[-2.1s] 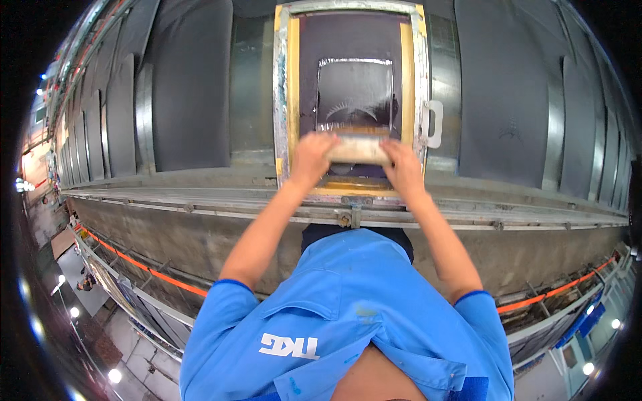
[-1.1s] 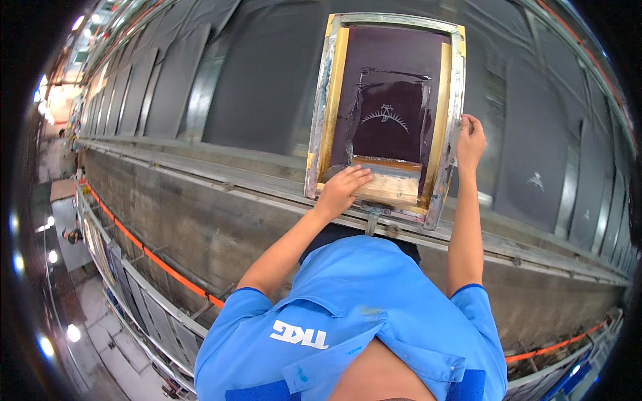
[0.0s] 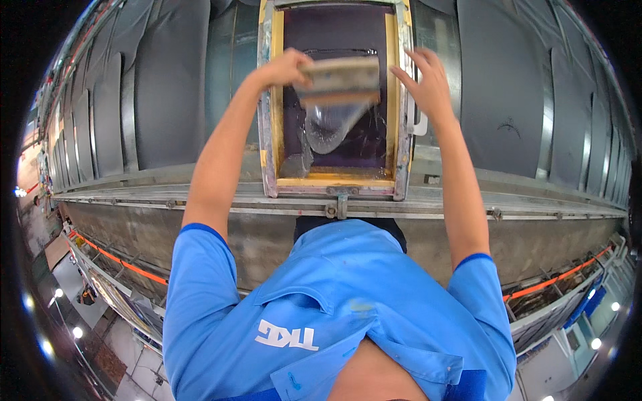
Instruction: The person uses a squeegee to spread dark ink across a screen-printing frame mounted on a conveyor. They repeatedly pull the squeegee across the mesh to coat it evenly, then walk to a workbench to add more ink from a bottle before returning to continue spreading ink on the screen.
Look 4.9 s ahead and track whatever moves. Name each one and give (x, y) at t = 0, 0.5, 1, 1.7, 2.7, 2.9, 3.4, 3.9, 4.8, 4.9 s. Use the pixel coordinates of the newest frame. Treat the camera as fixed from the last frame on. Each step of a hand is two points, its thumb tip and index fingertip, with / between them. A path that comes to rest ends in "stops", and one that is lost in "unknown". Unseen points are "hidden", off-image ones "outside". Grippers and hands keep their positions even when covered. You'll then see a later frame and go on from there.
wooden-handled squeegee: (337, 79) (340, 139) (344, 53) (334, 65) (194, 163) (180, 162) (187, 156) (176, 83) (178, 81) (181, 100)
metal screen-printing frame: (335, 90) (335, 90) (335, 90) (336, 91) (184, 109) (171, 115) (177, 117) (165, 120) stops
left hand: (308, 87)/(314, 77) (307, 142)/(324, 128) (309, 62)/(321, 49) (306, 78)/(312, 64) (185, 180)/(183, 165) (172, 178)/(169, 165) (172, 164)/(178, 153) (164, 96)/(168, 86) (165, 93)/(169, 82) (166, 110)/(170, 98)
right hand: (397, 70)/(406, 55) (372, 153)/(366, 133) (375, 65)/(369, 50) (418, 93)/(421, 86) (242, 84)/(247, 80) (219, 92)/(225, 88) (221, 92)/(226, 86) (187, 86)/(191, 73) (193, 83)/(191, 74) (199, 103)/(193, 91)

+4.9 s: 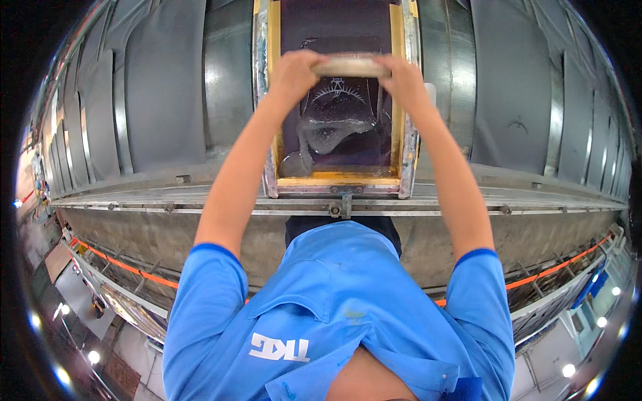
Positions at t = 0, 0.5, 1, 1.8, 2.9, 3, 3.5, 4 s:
wooden-handled squeegee: (349, 66) (336, 86) (339, 112) (179, 164) (171, 158) (168, 158) (168, 106) (164, 118)
metal screen-printing frame: (338, 88) (339, 85) (334, 83) (161, 115) (169, 116) (169, 116) (169, 116) (159, 119)
left hand: (312, 73)/(325, 58) (301, 98)/(311, 82) (304, 129)/(320, 111) (167, 177)/(169, 166) (157, 163)/(161, 152) (155, 163)/(158, 150) (153, 115)/(157, 103) (148, 134)/(150, 122)
right hand: (383, 79)/(375, 61) (409, 109)/(418, 93) (427, 70)/(427, 67) (214, 89)/(219, 86) (188, 165)/(180, 150) (185, 162)/(176, 147) (185, 109)/(179, 97) (197, 120)/(202, 104)

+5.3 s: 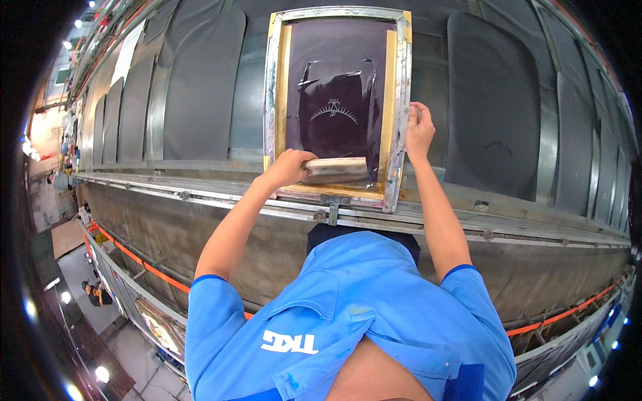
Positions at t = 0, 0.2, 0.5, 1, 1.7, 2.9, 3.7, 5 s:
wooden-handled squeegee: (334, 167) (332, 161) (337, 83) (338, 155) (342, 120) (291, 175) (190, 163) (201, 143)
metal screen-printing frame: (336, 106) (335, 106) (336, 107) (336, 107) (336, 107) (286, 102) (199, 111) (203, 114)
left hand: (310, 173)/(317, 162) (308, 165)/(318, 157) (308, 91)/(317, 80) (308, 156)/(322, 144) (311, 122)/(323, 110) (269, 190)/(275, 171) (174, 175)/(179, 162) (187, 146)/(194, 136)
right hand: (413, 107)/(411, 106) (410, 110)/(409, 108) (387, 88)/(395, 71) (365, 168)/(360, 147) (368, 133)/(364, 116) (362, 85)/(364, 83) (236, 96)/(243, 92) (212, 150)/(207, 135)

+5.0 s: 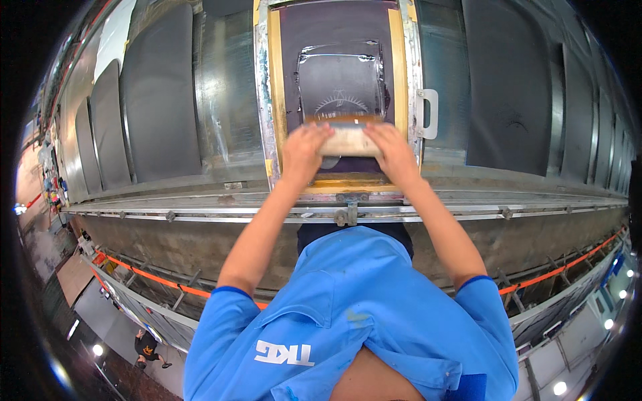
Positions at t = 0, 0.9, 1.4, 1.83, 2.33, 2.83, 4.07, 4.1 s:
wooden-handled squeegee: (348, 138) (346, 156) (333, 65) (315, 173) (205, 189) (157, 169) (171, 168) (168, 161)
metal screen-printing frame: (339, 94) (339, 94) (333, 88) (304, 91) (187, 118) (167, 124) (162, 133) (162, 133)
left hand: (310, 143)/(329, 128) (312, 161)/(323, 147) (304, 84)/(311, 65) (289, 190)/(297, 170) (190, 199)/(194, 187) (154, 185)/(150, 178) (160, 172)/(161, 162) (157, 166)/(158, 155)
right hand: (374, 150)/(366, 128) (379, 162)/(371, 144) (419, 80)/(418, 76) (399, 70)/(400, 67) (230, 94)/(234, 90) (201, 101)/(206, 96) (186, 170)/(177, 158) (183, 162)/(174, 150)

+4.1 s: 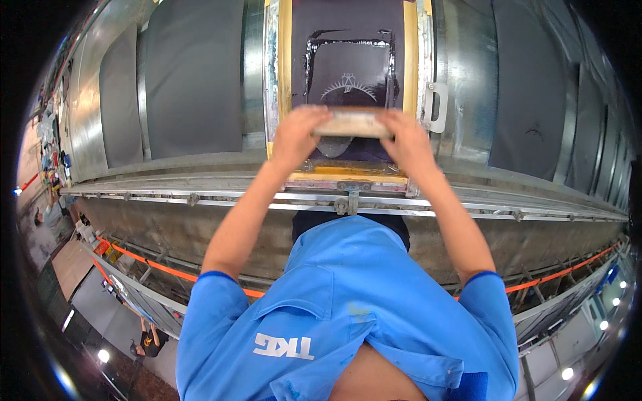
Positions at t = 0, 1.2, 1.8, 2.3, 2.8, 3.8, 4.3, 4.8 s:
wooden-handled squeegee: (351, 123) (348, 48) (268, 158) (213, 147) (195, 60) (203, 78) (199, 118) (201, 111)
metal screen-printing frame: (349, 80) (350, 75) (246, 84) (196, 96) (181, 106) (181, 106) (181, 106) (188, 100)
left hand: (311, 125)/(330, 110) (317, 66)/(323, 48) (248, 180)/(252, 161) (194, 157)/(201, 144) (181, 76)/(184, 62) (184, 89)/(188, 75) (181, 128)/(184, 114) (185, 129)/(184, 113)
right hand: (386, 132)/(380, 112) (429, 77)/(432, 72) (341, 59)/(344, 56) (262, 72)/(267, 68) (213, 61)/(213, 43) (224, 82)/(219, 68) (234, 121)/(243, 102) (254, 66)/(261, 62)

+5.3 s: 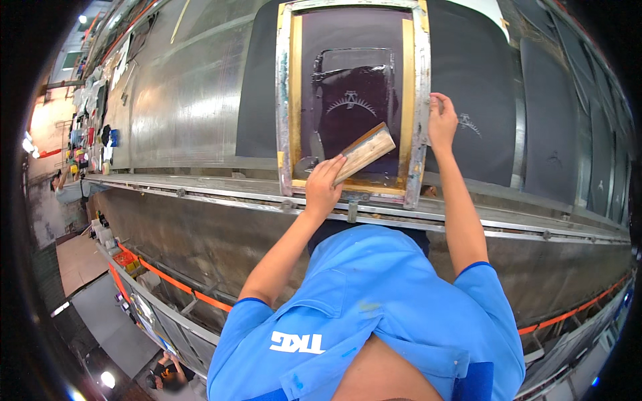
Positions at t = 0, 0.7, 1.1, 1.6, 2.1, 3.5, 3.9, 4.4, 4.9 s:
wooden-handled squeegee: (363, 153) (279, 150) (310, 129) (313, 116) (313, 72) (308, 117) (302, 196) (251, 116) (278, 60)
metal screen-printing frame: (352, 100) (303, 102) (294, 103) (294, 103) (294, 103) (302, 98) (299, 107) (295, 99) (293, 97)
left hand: (340, 183)/(348, 160) (261, 163)/(262, 151) (287, 128)/(298, 119) (285, 121)/(297, 110) (287, 80)/(294, 67) (279, 127)/(290, 115) (274, 200)/(289, 187) (256, 136)/(251, 133) (276, 84)/(271, 77)
right hand: (435, 97)/(434, 95) (381, 93)/(382, 91) (353, 84)/(363, 68) (340, 127)/(334, 109) (339, 79)/(334, 65) (380, 93)/(382, 89) (381, 92)/(384, 87) (379, 90)/(382, 84) (378, 93)/(378, 88)

